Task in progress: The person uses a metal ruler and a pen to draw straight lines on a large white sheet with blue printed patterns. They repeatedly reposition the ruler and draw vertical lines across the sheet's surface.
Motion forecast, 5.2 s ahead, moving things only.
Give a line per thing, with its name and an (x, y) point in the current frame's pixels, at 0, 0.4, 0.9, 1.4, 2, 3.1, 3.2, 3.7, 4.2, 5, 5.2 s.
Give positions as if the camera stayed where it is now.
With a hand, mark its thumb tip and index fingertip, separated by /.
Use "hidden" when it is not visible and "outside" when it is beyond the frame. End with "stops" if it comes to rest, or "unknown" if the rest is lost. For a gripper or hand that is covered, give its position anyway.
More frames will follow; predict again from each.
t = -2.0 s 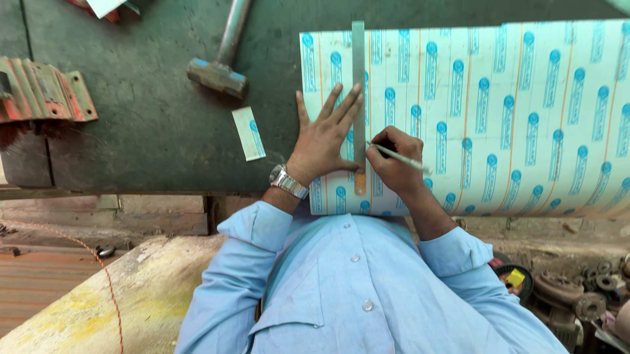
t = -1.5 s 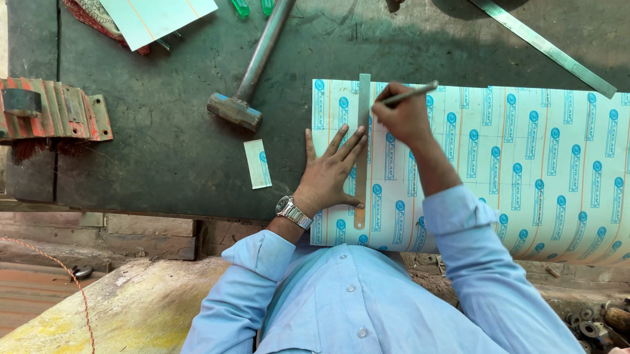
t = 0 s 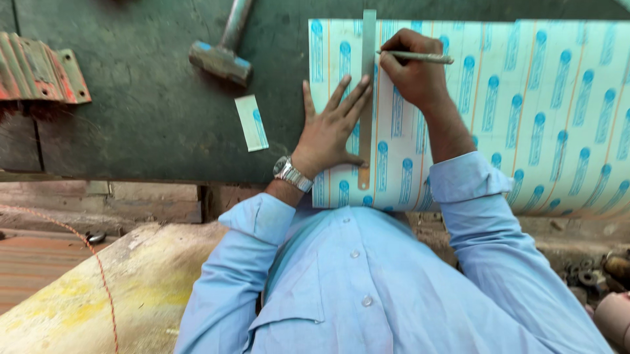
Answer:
steel ruler: (367, 100) (367, 111) (371, 119) (371, 118) (369, 114) (370, 104) (370, 104) (369, 104) (371, 102) (359, 104) (358, 103)
grey-green pen: (415, 56) (417, 100) (421, 115) (426, 115) (422, 111) (417, 14) (416, 20) (418, 22) (416, 44) (437, 151) (438, 157)
left hand: (360, 169)/(368, 85) (362, 165)/(370, 85) (366, 156)/(365, 96) (367, 155)/(362, 99) (365, 163)/(370, 86) (363, 175)/(371, 90) (363, 175)/(371, 90) (364, 175)/(371, 90) (366, 172)/(372, 89) (356, 176)/(360, 91) (354, 176)/(358, 91)
right hand: (383, 52)/(384, 50) (385, 102)/(385, 101) (390, 122)/(389, 122) (392, 117)/(389, 118) (388, 113)/(386, 112) (388, 17)/(384, 12) (389, 19)/(385, 13) (390, 24)/(385, 20) (391, 47)/(386, 44) (409, 135)/(404, 127) (410, 139)/(409, 129)

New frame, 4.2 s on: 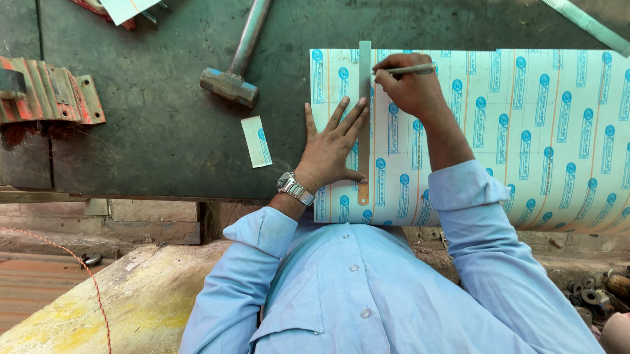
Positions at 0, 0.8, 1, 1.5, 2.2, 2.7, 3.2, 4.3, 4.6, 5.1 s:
steel ruler: (364, 123) (353, 124) (352, 123) (354, 128) (358, 134) (359, 136) stops
grey-green pen: (404, 70) (429, 168) (430, 173) (433, 176) (389, 190) stops
left hand: (361, 189)/(365, 110) (352, 193)/(354, 112) (351, 193)/(352, 113) (351, 195)/(356, 113) (357, 186)/(361, 113) stops
right hand: (381, 73)/(376, 70) (401, 153)/(396, 145) (402, 157)/(401, 148) (404, 156)/(402, 151) (368, 163)/(374, 160) stops

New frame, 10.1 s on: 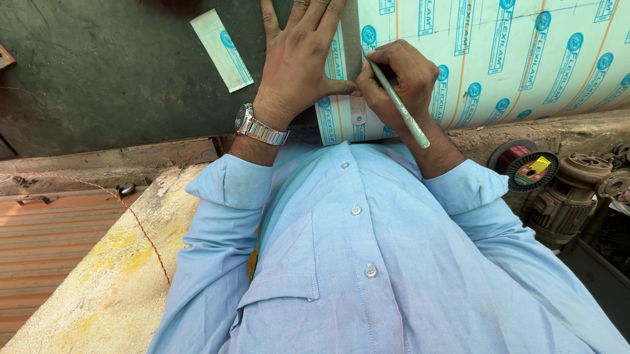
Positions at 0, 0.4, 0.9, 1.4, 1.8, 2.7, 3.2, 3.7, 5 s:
steel ruler: (351, 37) (351, 38) (350, 39) (350, 37) (345, 24) outside stops
grey-green pen: (396, 100) (395, 100) (396, 100) (390, 102) (385, 98) outside outside outside outside
right hand: (367, 60)/(372, 59) (366, 60)/(372, 59) (367, 61)/(373, 58) (364, 61)/(370, 61) (358, 60)/(364, 56) outside outside outside outside

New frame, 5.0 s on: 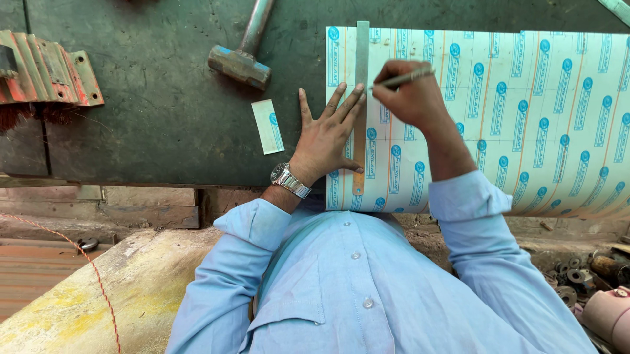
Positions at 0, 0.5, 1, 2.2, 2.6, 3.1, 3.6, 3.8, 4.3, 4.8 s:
steel ruler: (360, 108) (360, 107) (357, 108) (360, 106) (351, 101) (346, 104) (346, 111) stops
grey-green pen: (402, 79) (399, 104) (401, 140) (420, 34) (401, 150) (401, 156) (378, 176) stops
left hand: (356, 178)/(362, 96) (356, 179)/(361, 98) (354, 179)/(360, 97) (354, 183)/(362, 96) (350, 171)/(352, 90) (343, 175)/(348, 92) (341, 175)/(349, 95) (344, 170)/(350, 93) stops
right hand: (374, 88)/(379, 86) (373, 110)/(377, 108) (374, 135)/(373, 132) (386, 22)/(389, 32) (384, 131)/(382, 121) (386, 135)/(386, 125) (360, 150)/(364, 146) stops

